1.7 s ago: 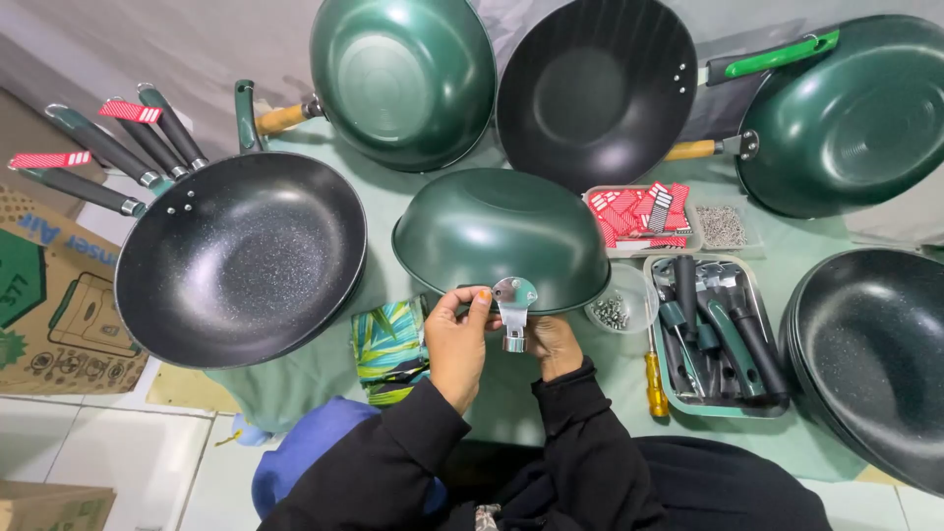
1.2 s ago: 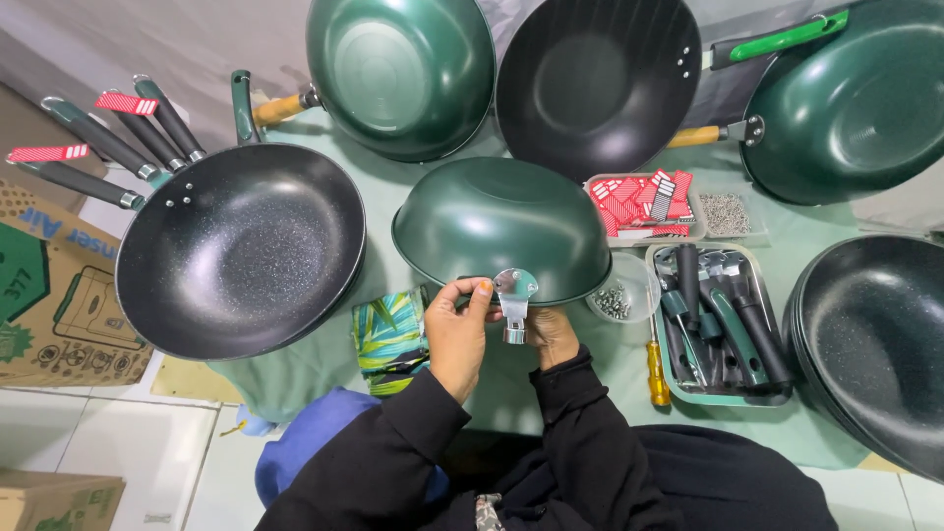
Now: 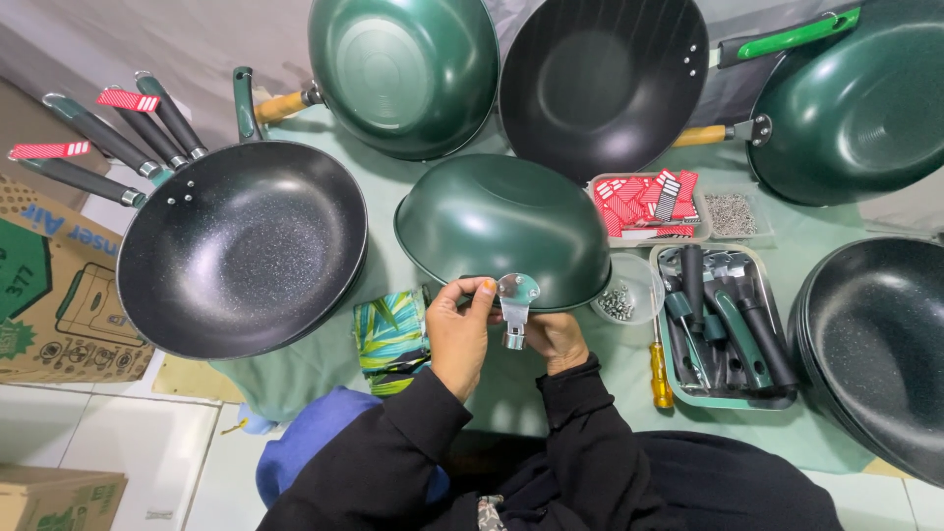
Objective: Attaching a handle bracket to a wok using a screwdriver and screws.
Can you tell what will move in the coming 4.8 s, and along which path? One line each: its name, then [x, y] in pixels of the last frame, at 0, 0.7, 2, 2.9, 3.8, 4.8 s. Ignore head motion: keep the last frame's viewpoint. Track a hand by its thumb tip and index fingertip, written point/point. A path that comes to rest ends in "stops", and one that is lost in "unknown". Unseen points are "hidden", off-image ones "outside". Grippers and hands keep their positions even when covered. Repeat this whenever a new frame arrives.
left hand: [488, 281]/[493, 283] [497, 280]/[498, 280] [491, 287]/[487, 286] [492, 286]/[483, 282] [500, 289]/[493, 287] [497, 297]/[495, 303]
right hand: [518, 301]/[512, 268] [512, 290]/[521, 275] [508, 290]/[518, 271] [511, 295]/[511, 290] [549, 339]/[547, 325] [507, 298]/[508, 293]

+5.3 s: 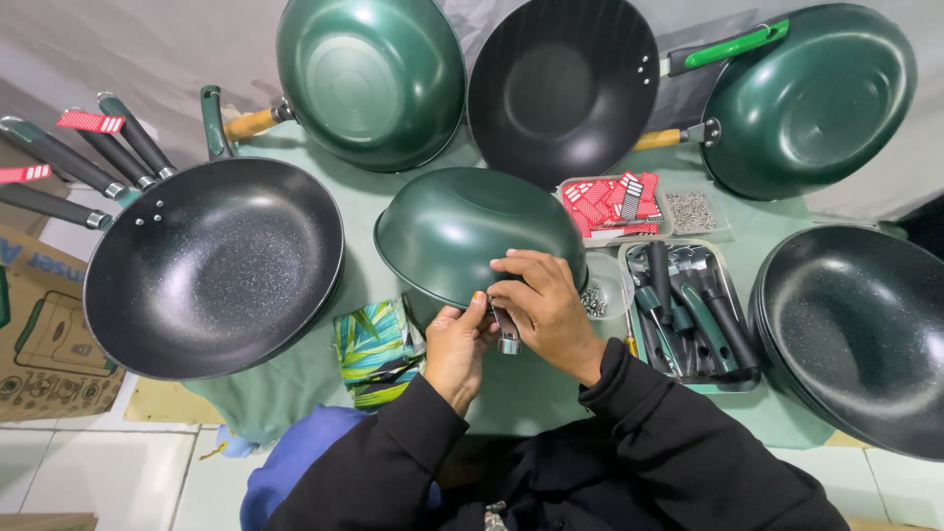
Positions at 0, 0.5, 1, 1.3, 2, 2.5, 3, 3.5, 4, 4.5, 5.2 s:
right hand: [493, 296]/[493, 293] [496, 298]/[495, 292] [505, 297]/[502, 291] [502, 293]/[500, 289] [516, 268]/[517, 271] [568, 230]/[563, 225] [555, 239]/[554, 236] [514, 273]/[509, 271] [496, 292]/[496, 290] stops

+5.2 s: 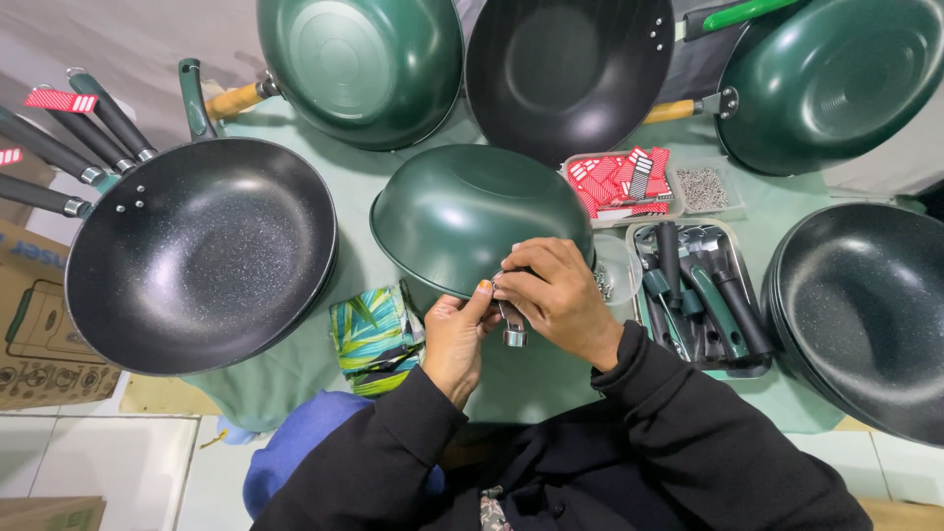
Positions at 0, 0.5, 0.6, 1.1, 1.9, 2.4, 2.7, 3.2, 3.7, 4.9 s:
right hand: [495, 288]/[499, 284] [497, 286]/[500, 283] [496, 290]/[500, 284] [499, 290]/[498, 283] [502, 285]/[500, 283] [501, 286]/[499, 285] [500, 285]/[500, 286] [502, 285]/[502, 285] [510, 282]/[501, 284] [517, 278]/[495, 284]

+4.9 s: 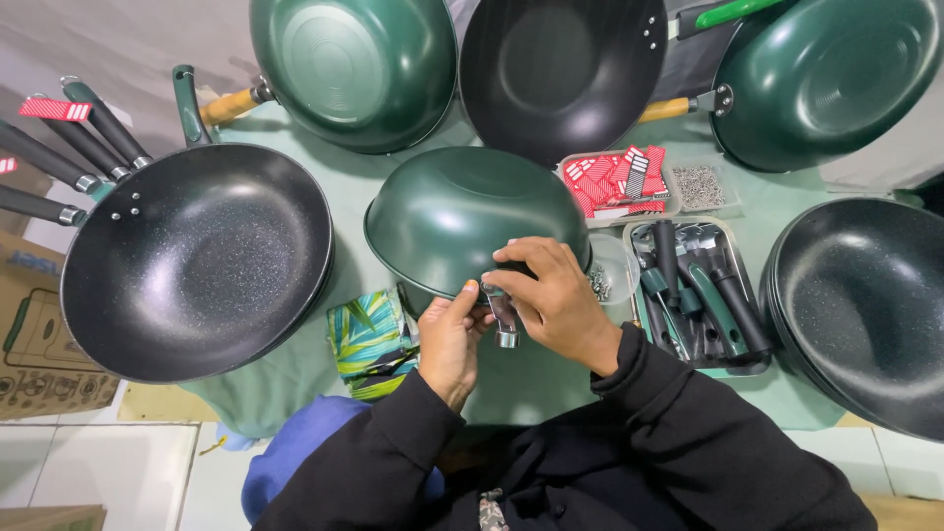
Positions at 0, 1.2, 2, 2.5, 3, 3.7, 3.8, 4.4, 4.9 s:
left hand: [473, 286]/[473, 298] [476, 290]/[479, 298] [470, 286]/[471, 291] [476, 284]/[474, 286] [480, 290]/[475, 285] [475, 289]/[469, 278] [475, 294]/[468, 284] [470, 291]/[465, 282] [473, 296]/[469, 290]
right hand: [512, 279]/[490, 285] [494, 285]/[493, 289] [549, 241]/[546, 241] [503, 280]/[504, 277] [497, 280]/[508, 281] [510, 294]/[519, 287] [513, 295]/[520, 290] [507, 292]/[516, 291] [502, 286]/[513, 283]

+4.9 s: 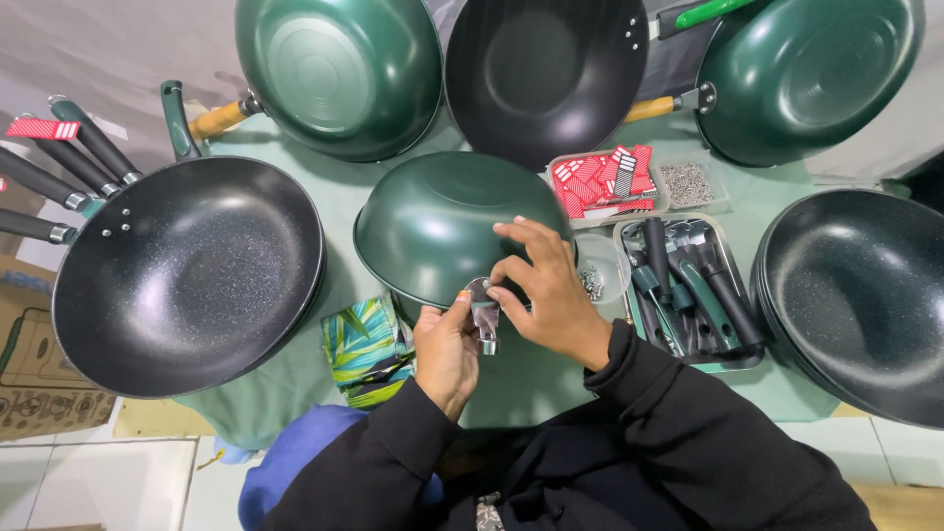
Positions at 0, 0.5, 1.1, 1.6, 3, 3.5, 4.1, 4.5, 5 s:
shiny metal handle bracket: [484, 311] [482, 311] [486, 306] [487, 301] [487, 296] [488, 293] [487, 302] stops
left hand: [463, 298]/[459, 292] [459, 304]/[459, 293] [459, 303]/[456, 295] [462, 298]/[456, 288] [464, 276]/[460, 272] [466, 277]/[463, 278] [468, 285]/[466, 289] stops
right hand: [488, 287]/[499, 284] [483, 286]/[495, 286] [490, 280]/[503, 281] [582, 228]/[587, 228] [533, 316]/[517, 236] [534, 290]/[509, 275] [502, 285]/[512, 288] [496, 280]/[500, 281] [493, 282]/[500, 281]

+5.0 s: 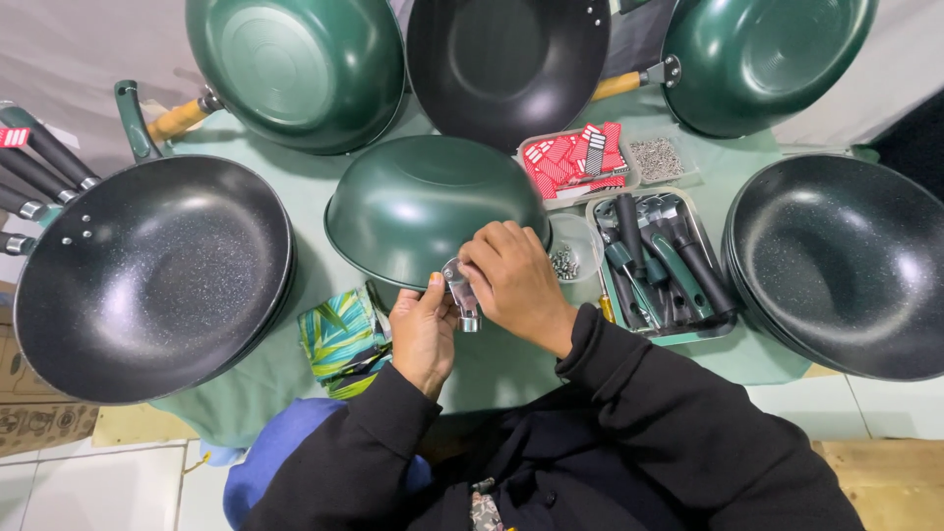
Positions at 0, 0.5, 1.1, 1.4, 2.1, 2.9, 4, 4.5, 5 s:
green wok without a handle: [437, 211] [439, 213] [435, 209] [433, 208] [424, 198] [410, 167] [447, 203] stops
shiny metal handle bracket: [463, 291] [463, 303] [464, 283] [463, 280] [462, 266] [479, 251] [544, 263] [552, 247] [556, 233]
left hand: [440, 276]/[440, 274] [437, 280]/[438, 279] [440, 269]/[436, 271] [438, 263]/[436, 264] [434, 251]/[434, 247] [456, 227]/[455, 223] [529, 266]/[530, 239] [519, 273]/[527, 255] [484, 284]/[478, 267]
right hand: [459, 264]/[467, 263] [444, 274]/[455, 272] [520, 250]/[507, 220] [526, 279]/[505, 194] [530, 252]/[513, 177] [491, 270]/[517, 180] [517, 296]/[541, 274] [495, 263]/[509, 261] [495, 264]/[505, 270]

